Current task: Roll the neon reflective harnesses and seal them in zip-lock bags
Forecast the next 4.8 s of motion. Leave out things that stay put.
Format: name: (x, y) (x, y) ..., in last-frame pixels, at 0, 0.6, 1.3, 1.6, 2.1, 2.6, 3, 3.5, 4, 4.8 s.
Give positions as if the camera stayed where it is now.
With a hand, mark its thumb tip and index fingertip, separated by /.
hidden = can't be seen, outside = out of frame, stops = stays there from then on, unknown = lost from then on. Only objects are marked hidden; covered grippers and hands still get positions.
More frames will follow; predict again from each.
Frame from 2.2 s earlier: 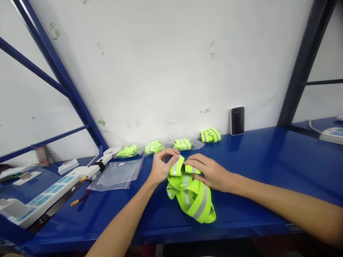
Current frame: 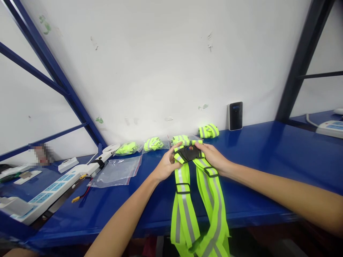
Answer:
neon reflective harness: (199, 194) (194, 195) (197, 192) (198, 192) (197, 192) (195, 193) (191, 193) (196, 193) stops
left hand: (187, 165)/(183, 142) (184, 155)/(185, 148) (188, 156)/(186, 150) (187, 156)/(187, 151) (188, 158)/(186, 151) (188, 160)/(185, 152) (185, 158)/(184, 151) (185, 158)/(186, 149) (181, 154)/(179, 144) (183, 154)/(181, 143)
right hand: (194, 142)/(190, 149) (196, 163)/(185, 145) (190, 156)/(188, 144) (195, 155)/(188, 142) (196, 157)/(188, 144) (190, 157)/(185, 143) (188, 154)/(184, 147) (190, 152)/(185, 145) (189, 152)/(186, 145) (189, 162)/(186, 146)

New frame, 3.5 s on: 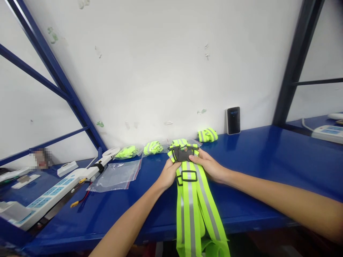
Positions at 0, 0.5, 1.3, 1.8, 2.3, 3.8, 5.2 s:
left hand: (184, 162)/(186, 154) (181, 158)/(179, 148) (182, 159)/(180, 147) (182, 157)/(178, 145) (180, 154)/(177, 145) (178, 163)/(176, 154) (181, 158)/(173, 144)
right hand: (189, 156)/(184, 149) (188, 156)/(185, 149) (188, 166)/(186, 150) (189, 160)/(187, 150) (186, 155)/(183, 157) (188, 156)/(185, 149) (187, 159)/(184, 153)

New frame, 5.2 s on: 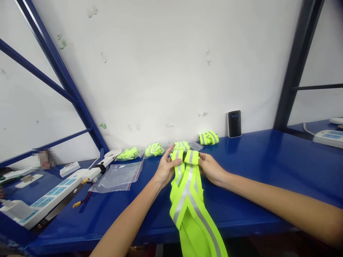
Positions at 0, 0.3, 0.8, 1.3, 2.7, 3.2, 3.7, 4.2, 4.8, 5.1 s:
neon reflective harness: (191, 200) (191, 201) (198, 203) (205, 201) (193, 172) (193, 172) (197, 179) (193, 179) (196, 176) (194, 167)
left hand: (183, 160)/(175, 146) (184, 165)/(178, 150) (187, 165)/(182, 155) (181, 167)/(182, 158) (177, 154)/(171, 148) (177, 153)/(173, 147) (182, 158)/(176, 149) (182, 159)/(180, 151) (181, 169)/(187, 158) (187, 160)/(176, 144)
right hand: (188, 161)/(186, 155) (192, 167)/(186, 151) (191, 163)/(187, 155) (191, 157)/(186, 155) (191, 161)/(197, 164) (187, 162)/(192, 155) (189, 162)/(192, 162) (188, 166)/(185, 157) (191, 158)/(184, 157) (192, 157)/(189, 147)

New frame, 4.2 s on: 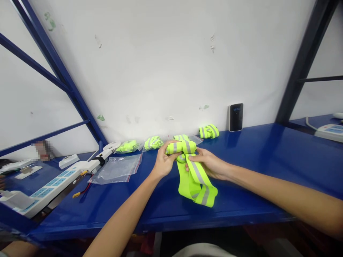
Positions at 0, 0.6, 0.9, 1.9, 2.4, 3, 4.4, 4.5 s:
neon reflective harness: (192, 171) (195, 168) (193, 160) (185, 153) (181, 151) (181, 153) (186, 160) (186, 162)
left hand: (181, 152)/(179, 144) (180, 161)/(186, 151) (186, 153)/(175, 137) (179, 150)/(173, 143) (177, 147)/(172, 140) (180, 151)/(170, 145) (185, 163)/(186, 152) (184, 165)/(185, 155)
right hand: (187, 158)/(184, 150) (190, 150)/(183, 150) (191, 150)/(188, 139) (189, 154)/(190, 146) (188, 153)/(190, 158) (187, 155)/(189, 149) (195, 163)/(186, 164) (193, 164)/(187, 165)

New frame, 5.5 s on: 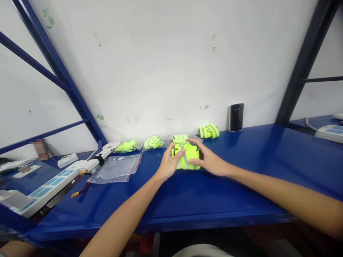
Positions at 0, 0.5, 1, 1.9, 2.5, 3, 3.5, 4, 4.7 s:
neon reflective harness: (186, 156) (185, 154) (194, 157) (195, 158) (199, 147) (198, 153) (194, 157) (171, 158) (179, 171)
clear zip-lock bag: (116, 168) (116, 168) (116, 168) (124, 170) (171, 151) (171, 158) (168, 161) (170, 161) (179, 170)
left hand: (185, 150)/(182, 147) (183, 149)/(180, 150) (173, 170)/(175, 150) (146, 174)/(149, 154) (190, 162)/(192, 135) (197, 163)/(206, 141) (190, 166)/(198, 143) (195, 163)/(206, 145) (176, 150)/(177, 152)
right hand: (188, 160)/(186, 140) (188, 148)/(185, 142) (190, 146)/(196, 147) (192, 145)/(194, 144) (200, 134)/(198, 136) (194, 141)/(195, 145) (195, 149)/(188, 145) (194, 160)/(190, 158) (191, 156)/(187, 159)

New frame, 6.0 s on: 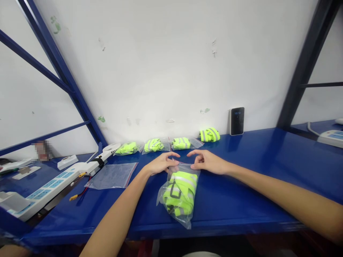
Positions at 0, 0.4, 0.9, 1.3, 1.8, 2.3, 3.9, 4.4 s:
neon reflective harness: (180, 194) (183, 188) (191, 190) (192, 188) (193, 188) (193, 189) (178, 184) (143, 145)
clear zip-lock bag: (178, 193) (181, 185) (190, 187) (191, 186) (191, 187) (192, 188) (178, 181) (139, 144)
left hand: (181, 163)/(181, 159) (186, 165)/(183, 147) (187, 163)/(186, 160) (187, 159)/(186, 161) (184, 156)/(184, 158) (188, 158)/(187, 158) (170, 150)/(169, 151) (133, 139)/(129, 141)
right hand: (191, 167)/(188, 159) (192, 166)/(190, 162) (194, 164)/(196, 168) (193, 163)/(192, 164) (191, 162)/(192, 163) (190, 160)/(190, 163) (201, 157)/(209, 159) (200, 160)/(198, 160)

